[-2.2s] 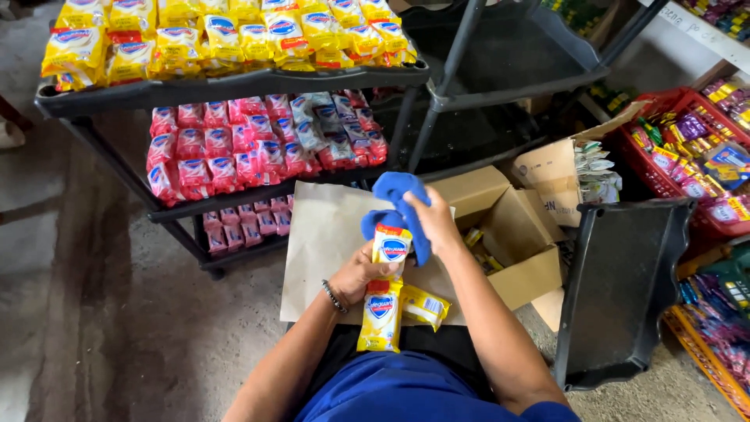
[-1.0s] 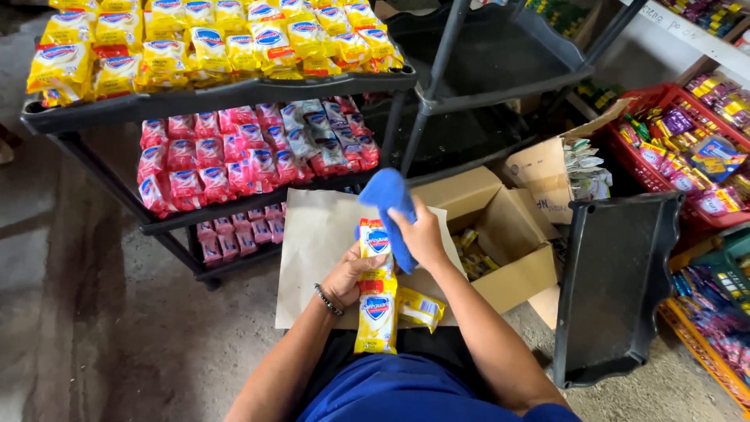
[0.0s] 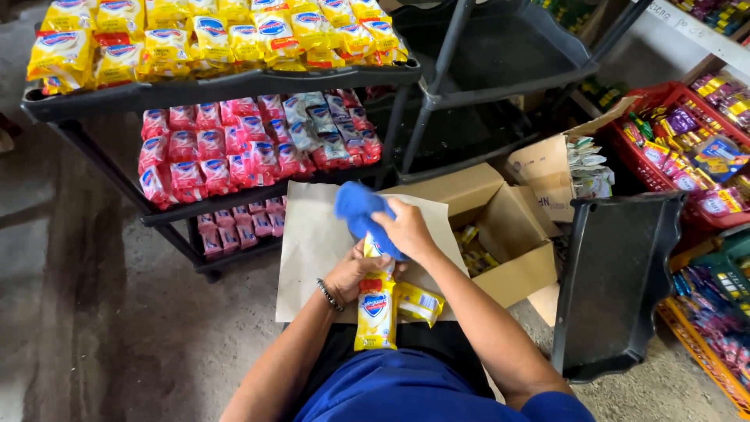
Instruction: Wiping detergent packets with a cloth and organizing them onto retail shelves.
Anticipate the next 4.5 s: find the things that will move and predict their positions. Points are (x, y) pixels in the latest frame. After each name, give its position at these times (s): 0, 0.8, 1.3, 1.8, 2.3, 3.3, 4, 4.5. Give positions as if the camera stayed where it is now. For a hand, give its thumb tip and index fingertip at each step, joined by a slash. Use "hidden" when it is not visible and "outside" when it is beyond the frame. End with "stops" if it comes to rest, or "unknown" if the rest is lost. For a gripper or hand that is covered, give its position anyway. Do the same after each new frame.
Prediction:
blue cloth: (367, 216) (369, 201) (370, 245) (363, 249) (362, 253) (444, 233) (404, 236) (365, 241)
strip of three yellow soap packets: (376, 287) (372, 285) (375, 293) (377, 297) (374, 295) (375, 284) (369, 264) (373, 283)
left hand: (394, 260)/(388, 246) (359, 231)/(372, 243) (346, 223)/(375, 232) (320, 223)/(361, 225) (311, 218)/(364, 221) (379, 268)/(377, 252) (358, 236)/(367, 232) (354, 241)/(366, 237)
right hand: (373, 215)/(376, 207) (379, 199)/(384, 184) (380, 252)/(372, 232) (378, 257)/(365, 245) (374, 271)/(371, 266) (444, 224)/(445, 222) (406, 232)/(401, 236) (365, 257)/(373, 239)

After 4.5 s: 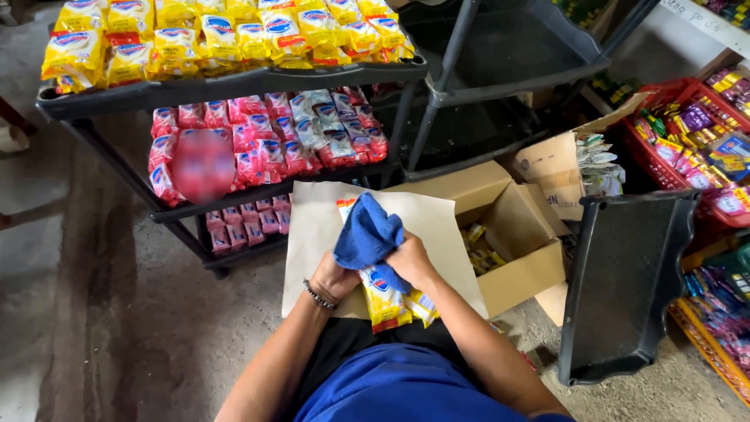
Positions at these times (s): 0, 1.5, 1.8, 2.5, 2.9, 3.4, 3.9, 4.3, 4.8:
blue cloth: (369, 237) (405, 235) (412, 220) (370, 255) (388, 238) (408, 253) (392, 252) (398, 243) (418, 233)
strip of three yellow soap packets: (377, 279) (367, 260) (369, 263) (370, 268) (374, 266) (366, 255) (371, 256) (376, 252) (376, 252)
left hand: (358, 237)/(370, 233) (354, 230)/(359, 227) (349, 227)/(369, 227) (339, 224)/(368, 231) (361, 231)/(374, 232) (350, 226)/(368, 223) (361, 219)/(371, 213) (351, 223)/(380, 227) (355, 220)/(380, 222)
right hand: (369, 253)/(377, 235) (402, 231)/(404, 226) (409, 222)/(416, 210) (372, 278)/(354, 273) (399, 258)/(382, 251) (419, 270)/(405, 231) (391, 256)/(384, 245) (389, 243)/(387, 233) (420, 221)/(422, 196)

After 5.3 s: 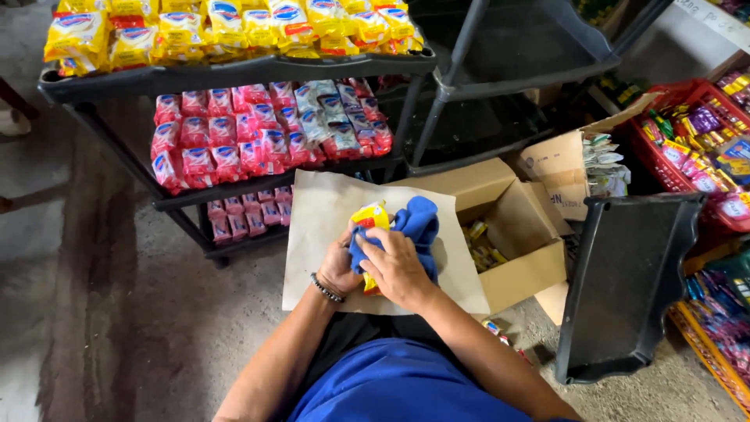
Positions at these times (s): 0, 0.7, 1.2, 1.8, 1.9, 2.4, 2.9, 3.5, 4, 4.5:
blue cloth: (409, 233) (409, 233) (410, 263) (426, 300) (428, 305) (427, 315) (455, 302) (416, 265) (418, 273) (433, 270)
strip of three yellow soap packets: (370, 237) (373, 252) (368, 248) (389, 224) (387, 236) (384, 270) (383, 272) stops
left hand: (348, 221)/(374, 228) (356, 219)/(380, 228) (348, 223)/(380, 220) (359, 171)/(399, 177) (359, 177)/(397, 183) (350, 244)/(396, 256) (396, 315)/(402, 284) (403, 324)/(402, 292) (400, 329)/(401, 297) (398, 322)/(396, 293)
right hand: (359, 262)/(351, 239) (379, 240)/(373, 221) (405, 276)/(401, 272) (404, 297)/(392, 283) (400, 290)/(393, 287) (389, 308)/(393, 312) (437, 277)/(435, 276) (380, 269)/(380, 257) (371, 283)/(367, 276) (394, 281)/(390, 269)

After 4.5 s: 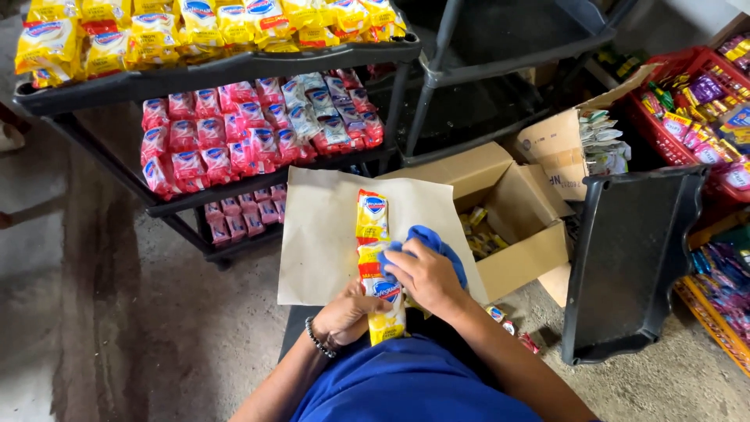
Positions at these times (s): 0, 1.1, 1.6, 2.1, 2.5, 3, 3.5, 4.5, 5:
blue cloth: (427, 256) (418, 270) (419, 253) (433, 287) (409, 262) (409, 265) (422, 240) (457, 210) (430, 250)
strip of three yellow soap packets: (376, 265) (373, 244) (382, 261) (370, 256) stops
left hand: (393, 309)/(391, 280) (321, 227)/(386, 224) (333, 237)/(397, 244) (352, 233)/(382, 230) (358, 243)/(377, 242) (368, 247)/(383, 245) (358, 251)/(380, 240) (354, 244)/(376, 232) (361, 245)/(383, 233)
right hand: (387, 268)/(383, 256) (377, 305)/(370, 294) (370, 254)/(364, 245) (417, 305)/(416, 305) (397, 237)/(382, 220) (380, 243)/(389, 249) (443, 204)/(428, 200) (504, 186)/(497, 181) (455, 217)/(442, 215)

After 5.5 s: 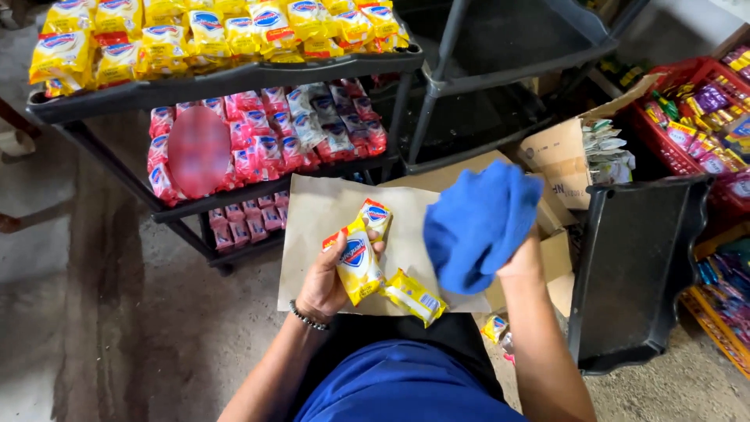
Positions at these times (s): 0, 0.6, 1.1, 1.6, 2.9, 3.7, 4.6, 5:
blue cloth: (480, 227) (423, 254) (440, 246) (402, 265) (416, 285) (403, 281) (422, 276) (430, 275)
strip of three yellow soap packets: (361, 251) (359, 253) (364, 255) (361, 246) (372, 250) (367, 235) (382, 243) (386, 243)
left hand: (342, 235)/(364, 229) (343, 237)/(365, 228) (342, 233)/(370, 231) (342, 226)/(377, 234) (350, 230)/(381, 228) (387, 241)/(373, 215) (398, 251)/(389, 241) (397, 251)/(388, 241)
right hand: (489, 203)/(460, 206) (430, 295)/(427, 255) (433, 254)/(444, 239) (376, 272)/(376, 237) (408, 296)/(402, 277) (413, 257)/(404, 242) (427, 248)/(429, 232) (444, 238)/(445, 231)

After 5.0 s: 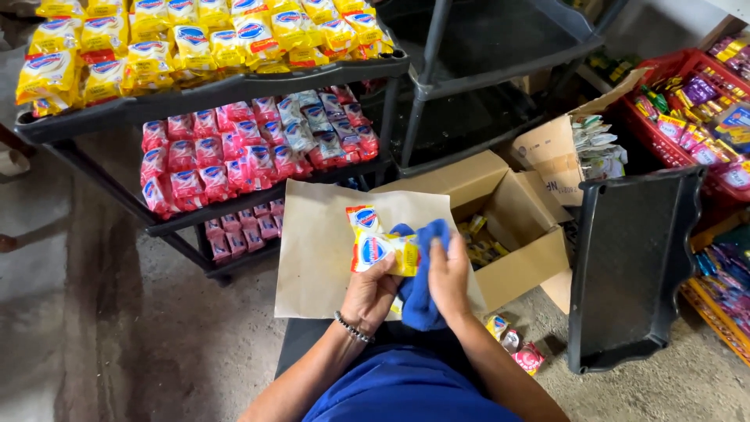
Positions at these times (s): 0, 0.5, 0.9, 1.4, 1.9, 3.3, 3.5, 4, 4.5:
blue cloth: (422, 277) (421, 280) (421, 276) (416, 281) (411, 288) (416, 309) stops
strip of three yellow soap packets: (380, 246) (374, 247) (369, 244) (372, 248) (372, 249) (354, 268) (362, 269) (393, 221) (397, 198)
left hand: (391, 254)/(382, 244) (375, 250)/(370, 238) (371, 250)/(365, 239) (375, 254)/(367, 247) (384, 252)/(373, 245) (378, 287)/(379, 265) (383, 293)/(384, 272) (389, 307)/(392, 274) (376, 284)/(383, 274)
right hand: (437, 239)/(438, 232) (441, 242)/(418, 247) (448, 242)/(426, 238) (439, 244)/(428, 233) (399, 266)/(409, 253) (391, 259)/(399, 242) (410, 205)/(370, 240) (414, 157)/(404, 150) (420, 141)/(413, 130)

